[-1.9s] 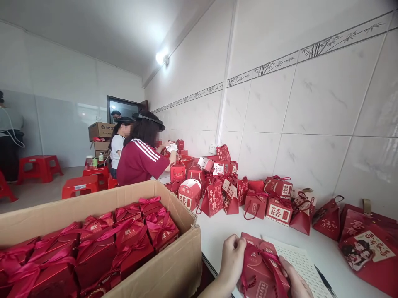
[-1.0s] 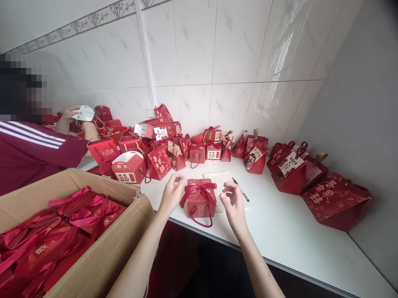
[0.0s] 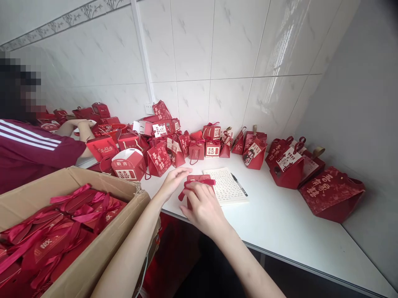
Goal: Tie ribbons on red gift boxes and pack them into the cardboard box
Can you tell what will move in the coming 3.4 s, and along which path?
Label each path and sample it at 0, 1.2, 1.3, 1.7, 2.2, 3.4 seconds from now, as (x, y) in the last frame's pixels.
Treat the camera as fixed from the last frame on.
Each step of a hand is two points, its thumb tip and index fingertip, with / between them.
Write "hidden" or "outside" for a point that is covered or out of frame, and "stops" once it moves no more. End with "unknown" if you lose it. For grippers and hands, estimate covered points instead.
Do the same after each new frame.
red gift box with satin ribbon bow: (198, 190) (201, 195) (201, 195) (201, 197) stops
left hand: (189, 173)/(192, 173) (200, 186)/(201, 188) (200, 186)/(200, 188) (201, 186)/(200, 188) (201, 188)/(200, 190) (194, 181)/(188, 191)
right hand: (184, 206)/(184, 197) (194, 207)/(186, 209) (193, 208)/(186, 210) (209, 202)/(207, 194) (211, 203)/(212, 212) (210, 179)/(218, 190)

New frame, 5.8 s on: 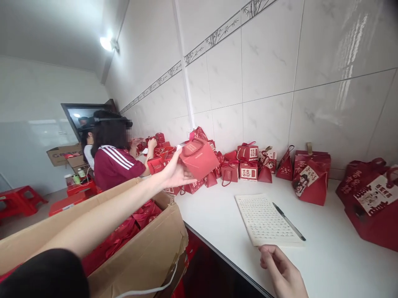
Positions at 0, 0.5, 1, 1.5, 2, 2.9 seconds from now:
red gift box with satin ribbon bow: (199, 159) (150, 196) (150, 228) (191, 230) (189, 228) (188, 236)
left hand: (184, 147)/(198, 162) (127, 180)/(153, 196) (130, 262)/(130, 200) (154, 258)/(165, 204) (167, 226)/(164, 229) (166, 288)/(179, 297)

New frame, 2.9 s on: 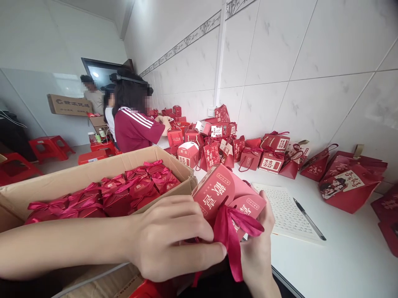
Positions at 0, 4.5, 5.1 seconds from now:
black pen: (309, 219) (301, 206) (305, 195)
left hand: (213, 250)/(229, 262) (244, 232)/(257, 228) (244, 233)/(258, 225)
right hand: (223, 220)/(267, 193) (305, 211)/(303, 205) (312, 189)/(317, 205)

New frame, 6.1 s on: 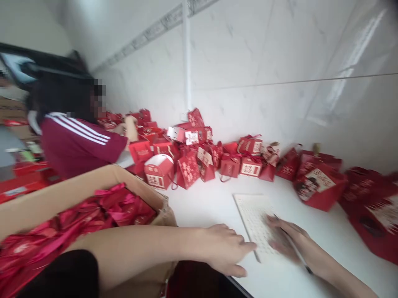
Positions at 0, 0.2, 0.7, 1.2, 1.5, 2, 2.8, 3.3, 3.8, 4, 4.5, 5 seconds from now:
black pen: (292, 244) (292, 242) (291, 236) (289, 230) (289, 227) (331, 219) (313, 240) (306, 230) (306, 229) (308, 230) (323, 236) (289, 215)
left hand: (246, 279)/(257, 247) (238, 240)/(241, 177) (123, 131)/(102, 108) (222, 263)/(220, 249) (226, 253)/(237, 227) (234, 250)/(245, 229) stops

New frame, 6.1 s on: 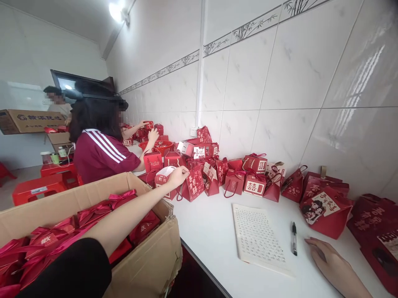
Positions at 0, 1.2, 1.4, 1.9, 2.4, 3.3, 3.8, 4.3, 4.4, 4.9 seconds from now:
red floral gift box with gold characters: (193, 182) (218, 222) stops
left hand: (189, 172)/(189, 173) (214, 201)/(214, 203) (218, 199)/(214, 196) (219, 202)/(230, 198) stops
right hand: (312, 249)/(306, 243) (222, 205)/(224, 207) (223, 205)/(224, 208) (225, 205)/(226, 207) (226, 204)/(224, 206) (227, 205)/(225, 209) (227, 205)/(224, 207) (227, 203)/(227, 209) stops

